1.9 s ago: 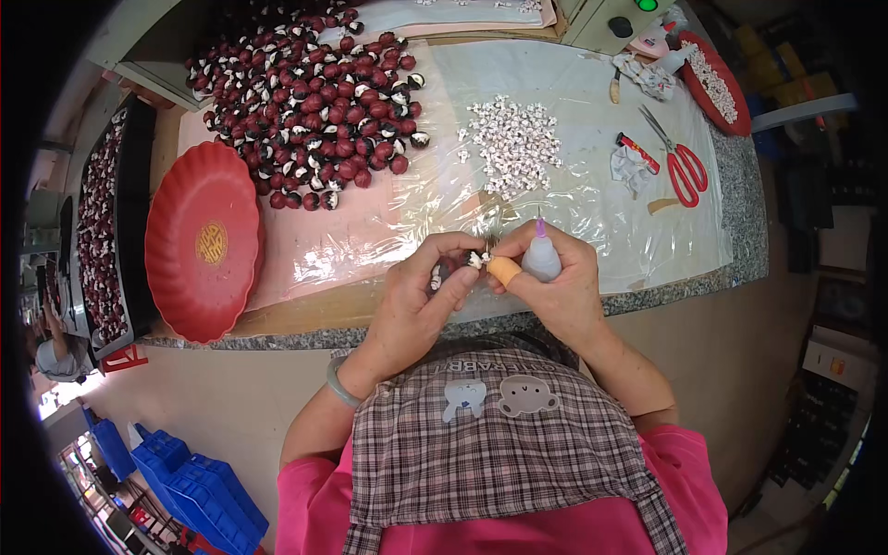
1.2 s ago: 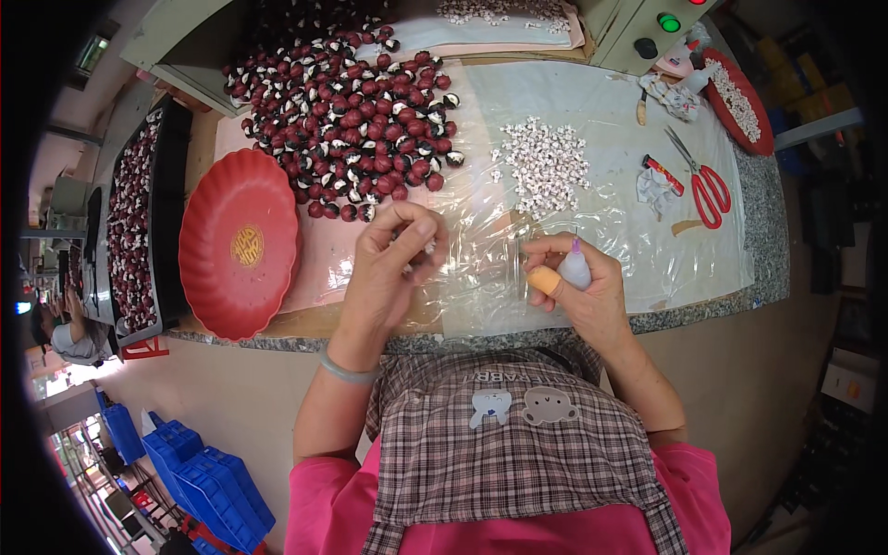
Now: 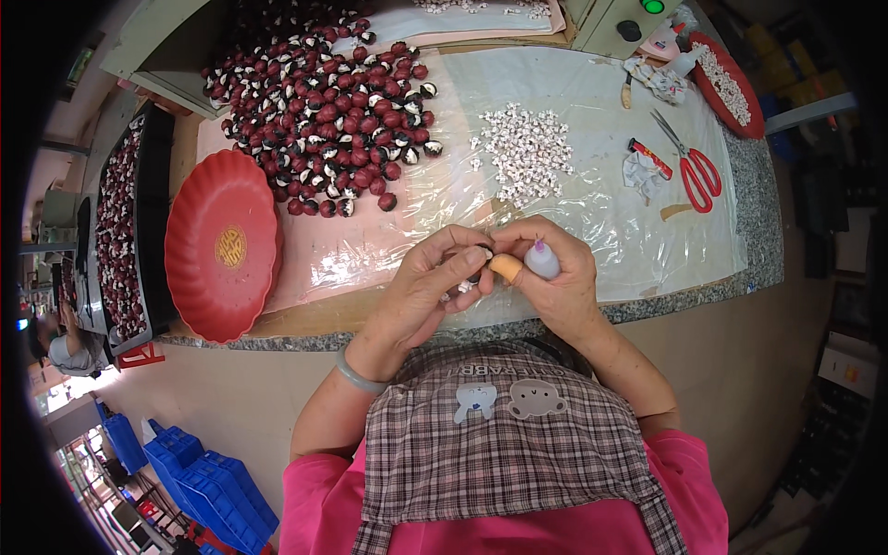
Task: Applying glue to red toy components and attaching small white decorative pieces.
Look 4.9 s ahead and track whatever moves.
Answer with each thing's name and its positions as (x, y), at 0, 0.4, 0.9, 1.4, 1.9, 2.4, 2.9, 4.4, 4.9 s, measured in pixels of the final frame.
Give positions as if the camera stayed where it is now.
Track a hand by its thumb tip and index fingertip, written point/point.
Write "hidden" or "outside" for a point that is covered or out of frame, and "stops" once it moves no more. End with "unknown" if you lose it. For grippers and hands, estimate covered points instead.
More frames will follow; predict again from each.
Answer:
glue bottle with purple nozzle: (541, 259) (554, 242) (578, 221) (586, 239) (580, 255) (574, 257) (607, 232) (575, 232) (551, 253)
bunch of red toy components: (462, 284) (453, 281) (453, 281) (452, 291) (442, 266) (441, 270) (436, 269) (440, 274) (453, 280)
red toy component with black-white cap: (481, 255) (460, 243) (464, 250) (476, 255) (479, 258) (481, 261) (475, 260) (480, 258) (487, 265)
small white decorative piece: hidden hidden hidden hidden hidden hidden hidden (519, 250) (495, 264)
left hand: (481, 252)/(495, 241) (443, 228)/(482, 226) (445, 240)/(472, 223) (465, 254)/(487, 232) (477, 266)/(484, 240) (479, 267)/(488, 243) (470, 266)/(479, 241) (476, 265)/(489, 244) (484, 276)/(489, 250)
right hand: (496, 266)/(500, 237) (552, 247)/(545, 223) (582, 221)/(576, 190) (593, 240)/(594, 190) (577, 257)/(590, 206) (563, 261)/(580, 211) (599, 242)/(615, 202) (533, 247)/(529, 242) (511, 262)/(510, 260)

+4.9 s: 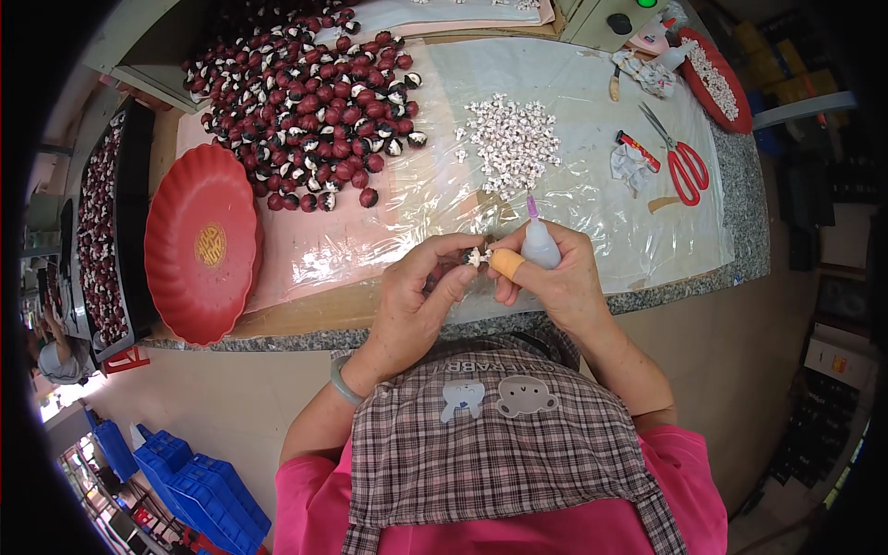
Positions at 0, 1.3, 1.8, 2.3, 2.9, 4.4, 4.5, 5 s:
glue bottle with purple nozzle: (540, 246) (568, 233) (560, 236) (552, 235) (563, 236) (548, 260) (560, 250) (560, 195)
red toy component with black-white cap: (473, 258) hidden hidden (233, 206) stops
red toy component with black-white cap: (368, 197) (368, 197) (395, 219) (427, 244) (445, 253) (448, 261) (442, 260) (426, 262)
left hand: (470, 270)/(475, 242) (324, 220)/(336, 195) (374, 218)/(382, 188) (421, 252)/(428, 225) (436, 256)/(446, 232) (440, 267)/(451, 240) (433, 268)/(442, 241) (422, 271)/(432, 242)
right hand: (498, 255)/(497, 253) (530, 239)/(523, 221) (527, 243)/(525, 215) (547, 239)/(537, 210) (556, 244)/(565, 185) (527, 276)/(550, 212) (545, 265)/(560, 218) (534, 200)/(538, 179)

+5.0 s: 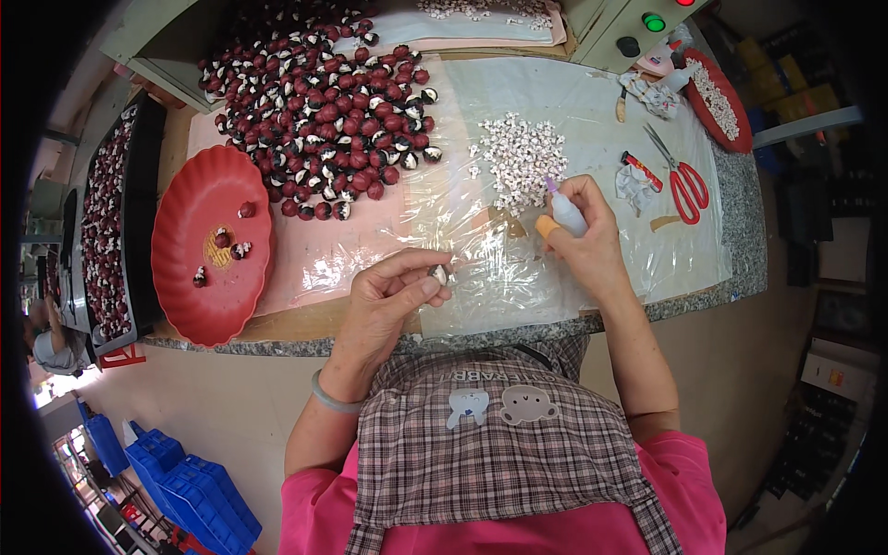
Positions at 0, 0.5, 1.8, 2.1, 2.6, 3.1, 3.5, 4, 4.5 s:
glue bottle with purple nozzle: (568, 214) (528, 226) (536, 268) (532, 280) (522, 282) (541, 272) (538, 259) (558, 239) (566, 254)
red toy component with black-white cap: (438, 275) (440, 275) (465, 277) (469, 281) (463, 275) (419, 255) (381, 238) hidden hidden
red toy component with black-white cap: hidden hidden hidden hidden hidden hidden (407, 233) (446, 245) (452, 251)
left hand: (435, 284)/(444, 256) (438, 284)/(446, 260) (457, 281)/(466, 256) (464, 288)/(472, 263) (457, 281)/(462, 256) (362, 204)/(373, 179) (422, 248)/(397, 226) (439, 252)/(452, 218) (441, 255)/(455, 230)
right hand: (542, 218)/(547, 198) (525, 228)/(525, 209) (494, 279)/(491, 270) (493, 290)/(492, 273) (478, 291)/(474, 257) (498, 284)/(499, 256) (512, 272)/(513, 236) (553, 246)/(550, 204) (561, 261)/(574, 205)

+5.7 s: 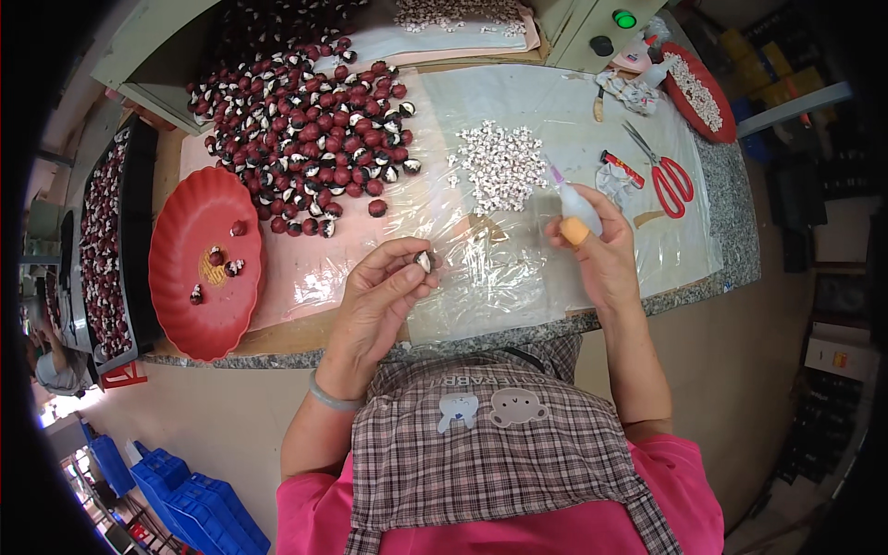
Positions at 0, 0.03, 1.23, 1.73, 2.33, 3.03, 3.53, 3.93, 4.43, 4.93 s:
glue bottle with purple nozzle: (577, 210) (574, 212) (528, 260) (515, 277) (529, 259) (538, 265) (527, 256) (532, 254) (551, 253) (542, 266)
red toy component with black-white cap: (423, 261) (424, 260) (454, 272) (460, 281) (394, 254) hidden hidden hidden hidden hidden
red toy component with black-white cap: (377, 208) (377, 208) (377, 208) (377, 208) (377, 208) (373, 214) (427, 254) (439, 268) stops
left hand: (416, 268)/(423, 243) (416, 268)/(423, 244) (454, 280)/(463, 251) (458, 294)/(463, 263) (398, 258)/(405, 233) (381, 220)/(369, 206) (413, 246)/(435, 244) (426, 267)/(440, 244) (434, 272)/(446, 250) (441, 280)/(448, 253)
right hand: (568, 218)/(581, 192) (562, 220)/(574, 195) (488, 271)/(484, 261) (476, 285)/(477, 276) (487, 268)/(481, 241) (504, 273)/(495, 254) (508, 261)/(502, 237) (524, 255)/(516, 233) (541, 258)/(551, 209) (530, 274)/(547, 218)

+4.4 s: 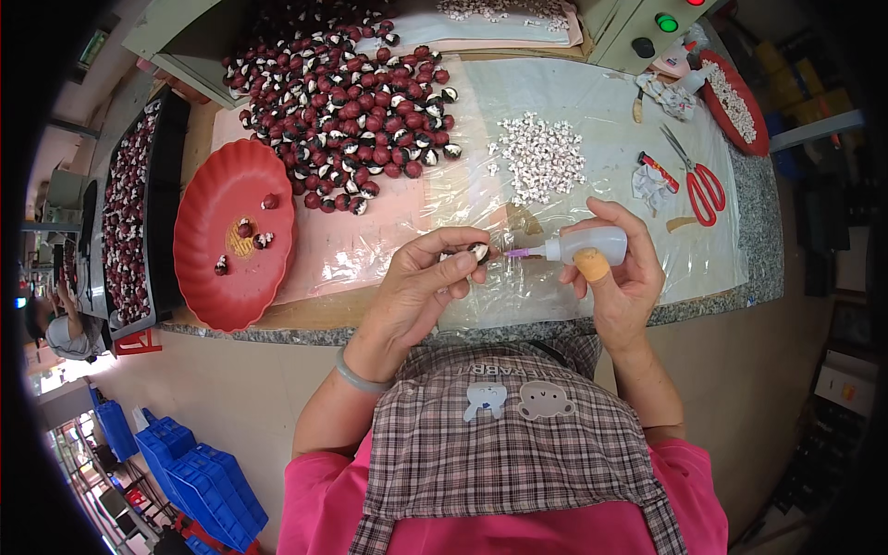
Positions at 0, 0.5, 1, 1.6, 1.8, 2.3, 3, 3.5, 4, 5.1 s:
glue bottle with purple nozzle: (588, 247) (579, 259) (572, 264) (608, 219) (595, 220) (560, 211) (565, 224) (579, 239) (559, 254) (573, 260)
red toy component with black-white cap: (477, 253) (481, 257) (484, 260) (472, 254) (468, 253) (468, 256) (472, 255) (483, 258) (488, 261) (449, 253)
small white decorative piece: hidden hidden hidden hidden hidden hidden hidden (529, 248) (506, 265) hidden
left hand: (469, 258)/(482, 237) (475, 265)/(484, 240) (478, 268)/(487, 243) (462, 259)/(475, 239) (459, 258)/(473, 233) (458, 261)/(472, 237) (463, 259)/(477, 235) (477, 259)/(492, 242) (485, 267)/(496, 247) (442, 244)/(457, 229)
right hand: (578, 251)/(591, 203) (566, 266)/(587, 212) (553, 275)/(577, 219) (593, 228)/(606, 210) (568, 226)/(578, 204) (550, 216)/(552, 197) (551, 227)/(551, 211) (536, 251)/(531, 242) (519, 266)/(514, 254) (529, 259)/(528, 242)

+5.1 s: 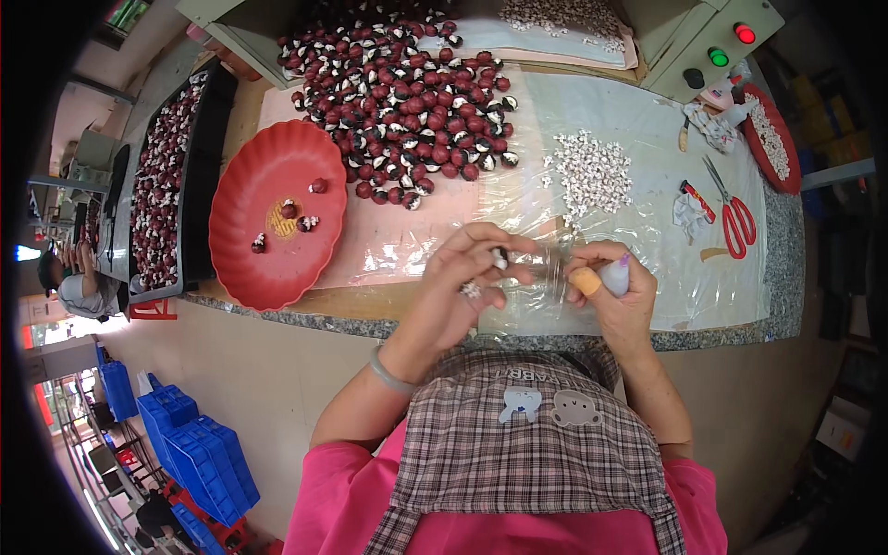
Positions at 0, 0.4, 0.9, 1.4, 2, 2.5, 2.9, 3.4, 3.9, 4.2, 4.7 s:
glue bottle with purple nozzle: (615, 276) (611, 279) (610, 276) (626, 266) (620, 277) (614, 278) (628, 274) (628, 240) (593, 235) (586, 244) (592, 271)
red toy component with black-white cap: (411, 200) (408, 197) (439, 215) (516, 258) (519, 267) (522, 268) (521, 265) (516, 264) (515, 265) (519, 266) (525, 268)
left hand: (493, 246)/(508, 234) (408, 209)/(403, 193) (442, 222)/(437, 204) (506, 261)/(522, 242) (513, 270)/(524, 250) (516, 272)/(527, 251) (516, 271)/(527, 254) (504, 269)/(517, 247) (505, 267)/(518, 248) (511, 267)/(522, 248) (522, 273)/(534, 254)
right hand: (573, 271)/(575, 254) (573, 276)/(575, 263) (581, 278)/(592, 245) (609, 276)/(631, 234) (603, 288)/(627, 239) (593, 288)/(620, 241) (612, 282)/(632, 244) (601, 241)/(606, 220) (584, 239)/(591, 225) (574, 246)/(579, 231) (551, 274)/(553, 263)

